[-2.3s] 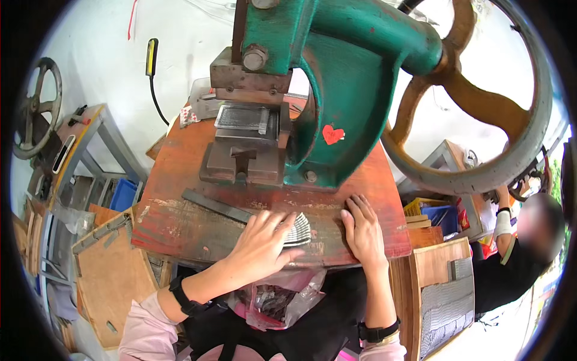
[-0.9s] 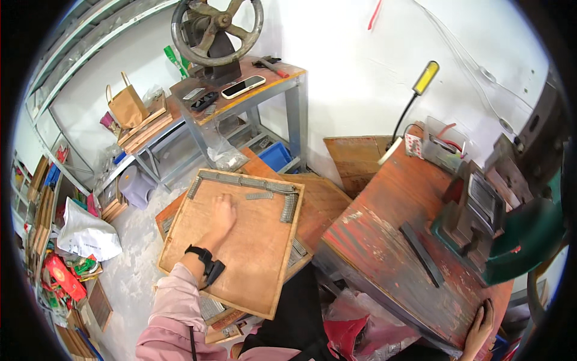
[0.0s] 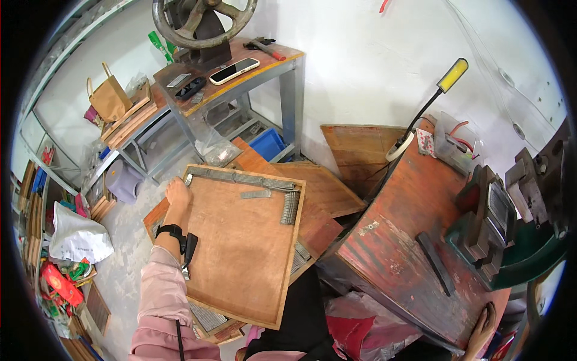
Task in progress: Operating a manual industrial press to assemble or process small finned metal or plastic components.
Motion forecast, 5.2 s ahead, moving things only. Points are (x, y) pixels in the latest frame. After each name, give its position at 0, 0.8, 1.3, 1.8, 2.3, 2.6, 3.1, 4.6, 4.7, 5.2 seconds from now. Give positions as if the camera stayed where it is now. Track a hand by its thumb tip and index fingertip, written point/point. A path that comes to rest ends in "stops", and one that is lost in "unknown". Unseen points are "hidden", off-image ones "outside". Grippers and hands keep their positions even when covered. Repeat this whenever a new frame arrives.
stack of gray finned metal strips: (289, 208) (289, 208) (289, 208) (289, 208) (289, 208) (289, 208) (286, 205) (287, 250) (335, 265) (456, 312)
small bunch of gray metal strips: (187, 181) (240, 230) (235, 231) (235, 231) (240, 228) (268, 195) hidden hidden hidden hidden
thin gray finned metal piece: (255, 194) (255, 194) (254, 194) (241, 204) hidden hidden hidden hidden hidden hidden
left hand: (184, 186)/(179, 182) (239, 237)/(236, 224) (250, 198)/(251, 191) (239, 205)/(241, 197) (236, 220)/(234, 217) (279, 199)/(274, 198) (287, 203)/(283, 196) (270, 245)/(268, 206) (308, 263)/(311, 219) (433, 316)/(457, 293)
right hand: (488, 310)/(490, 305) (486, 310)/(489, 304) (485, 311)/(487, 305) (485, 312)/(487, 306) (486, 312)/(488, 306) (485, 311)/(488, 305) (485, 311)/(488, 306) (481, 305)/(486, 300) (481, 307)/(487, 303) (454, 319)/(479, 297)

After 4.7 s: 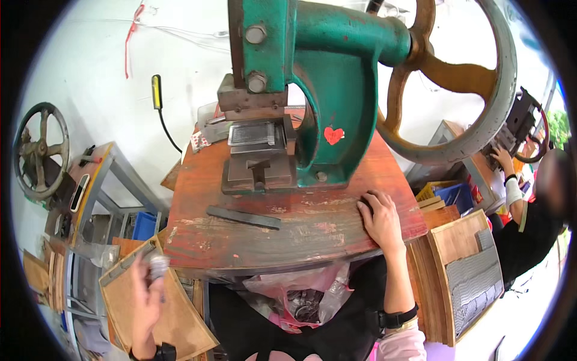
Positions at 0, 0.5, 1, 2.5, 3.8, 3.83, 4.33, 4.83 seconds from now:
dark flat metal bar: (244, 218) (244, 218) (244, 218) (234, 166) (256, 144) (257, 143) (248, 145) (248, 143)
stack of gray finned metal strips: (157, 271) (311, 234) (312, 236) (258, 127) stops
left hand: (159, 283)/(143, 255) (301, 252)/(307, 218) (297, 254)/(301, 216) (221, 184)/(221, 164) (255, 148)/(238, 130) (255, 149)/(236, 129) (249, 142)/(223, 142) (248, 139)/(230, 131)
right hand: (360, 204)/(365, 195) (324, 238)/(336, 202) (312, 244)/(321, 205) (292, 156)/(303, 132) outside outside (464, 132)/(476, 125) (453, 133)/(467, 132)

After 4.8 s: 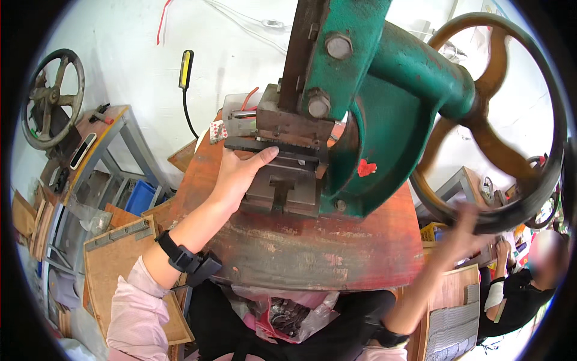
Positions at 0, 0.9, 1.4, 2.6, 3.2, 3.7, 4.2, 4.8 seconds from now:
dark flat metal bar: (272, 149) (248, 239) (248, 213) stops
stack of gray finned metal strips: (291, 140) (291, 140) (296, 148) (265, 323) hidden hidden hidden hidden
stack of gray finned metal strips: hidden hidden hidden hidden hidden (138, 229) (146, 229) (162, 276)
left hand: (275, 148)/(256, 132) (235, 242)/(235, 225) (297, 150)/(300, 135) (259, 307)/(275, 309) (274, 320)/(275, 315) (144, 258)/(137, 242) (143, 237)/(143, 223) (157, 283)/(154, 269)

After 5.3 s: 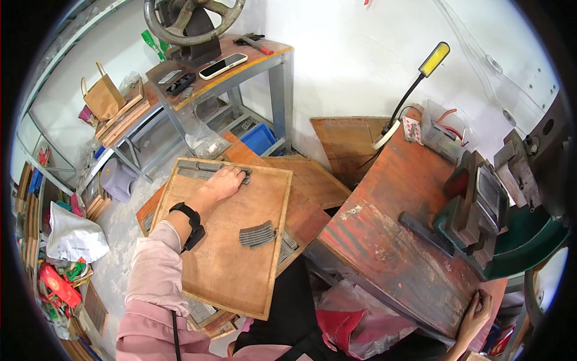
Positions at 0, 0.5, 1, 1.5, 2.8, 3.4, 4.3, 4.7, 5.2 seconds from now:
dark flat metal bar: (426, 234) (426, 234) (426, 234) (426, 234) (426, 234) (426, 234) (426, 234) (426, 234) (472, 189)
stack of gray finned metal strips: (257, 235) (261, 230) (257, 220) (249, 222) (434, 291) (438, 292) (487, 189) (481, 187) (494, 191)
left hand: (235, 184)/(239, 177) (259, 234)/(258, 219) (256, 231)/(257, 213) (263, 233)/(275, 204) (429, 303)/(447, 278) (425, 302)/(445, 277) (475, 185)/(476, 122) (431, 199)/(426, 183) (462, 187)/(465, 163)
right hand: (480, 295)/(480, 293) (479, 295)/(481, 292) (477, 295)/(478, 292) (472, 287)/(474, 287) (483, 301)/(472, 279) (481, 297)/(468, 272) (486, 204)/(511, 193) (486, 201)/(507, 194) (458, 280)/(470, 272)

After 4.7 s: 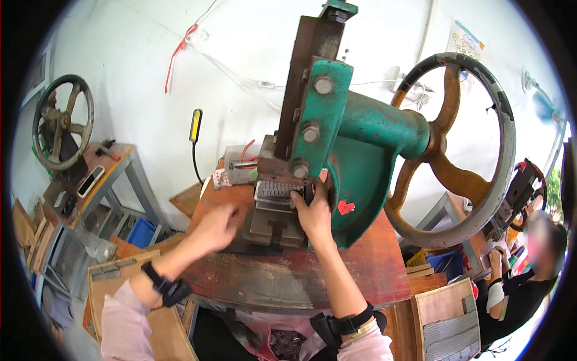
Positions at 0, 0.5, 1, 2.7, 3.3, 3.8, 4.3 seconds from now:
dark flat metal bar: (248, 249) (265, 198) (267, 195) (266, 196) (267, 193) (255, 268) (257, 266)
left hand: (242, 223)/(236, 213) (251, 202)/(246, 184) (263, 200)/(250, 182) (269, 196)/(253, 187) (266, 195)/(240, 181) (243, 268)/(244, 253) (292, 200)/(292, 184)
right hand: (294, 196)/(318, 176) (316, 265)/(325, 253) (313, 266)/(317, 260) unknown

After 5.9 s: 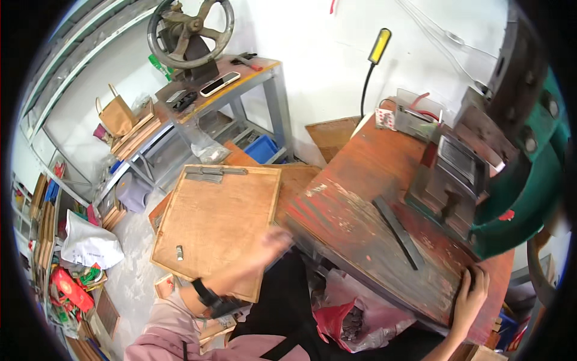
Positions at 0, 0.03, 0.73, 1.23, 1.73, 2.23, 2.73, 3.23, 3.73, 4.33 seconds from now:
stack of gray finned metal strips: (211, 175) (211, 175) (202, 173) (207, 181) (232, 228) (229, 228) (229, 228) (228, 220) (233, 234) (440, 285)
left hand: (294, 251)/(298, 250) (270, 232)/(273, 229) (209, 181)/(211, 170) (205, 190)/(208, 179) (227, 232)/(230, 219) (229, 185)/(234, 175) (222, 214)/(223, 205) (231, 234)/(226, 214) (237, 232)/(238, 224) (424, 287)/(448, 269)
right hand: (469, 271)/(471, 266) (469, 271)/(471, 266) (473, 266)/(476, 265) (473, 268)/(477, 267) (476, 274)/(477, 272) (475, 272)/(477, 270) (475, 272)/(476, 269) (471, 271)/(473, 268) (465, 272)/(469, 267) (482, 272)/(470, 268)

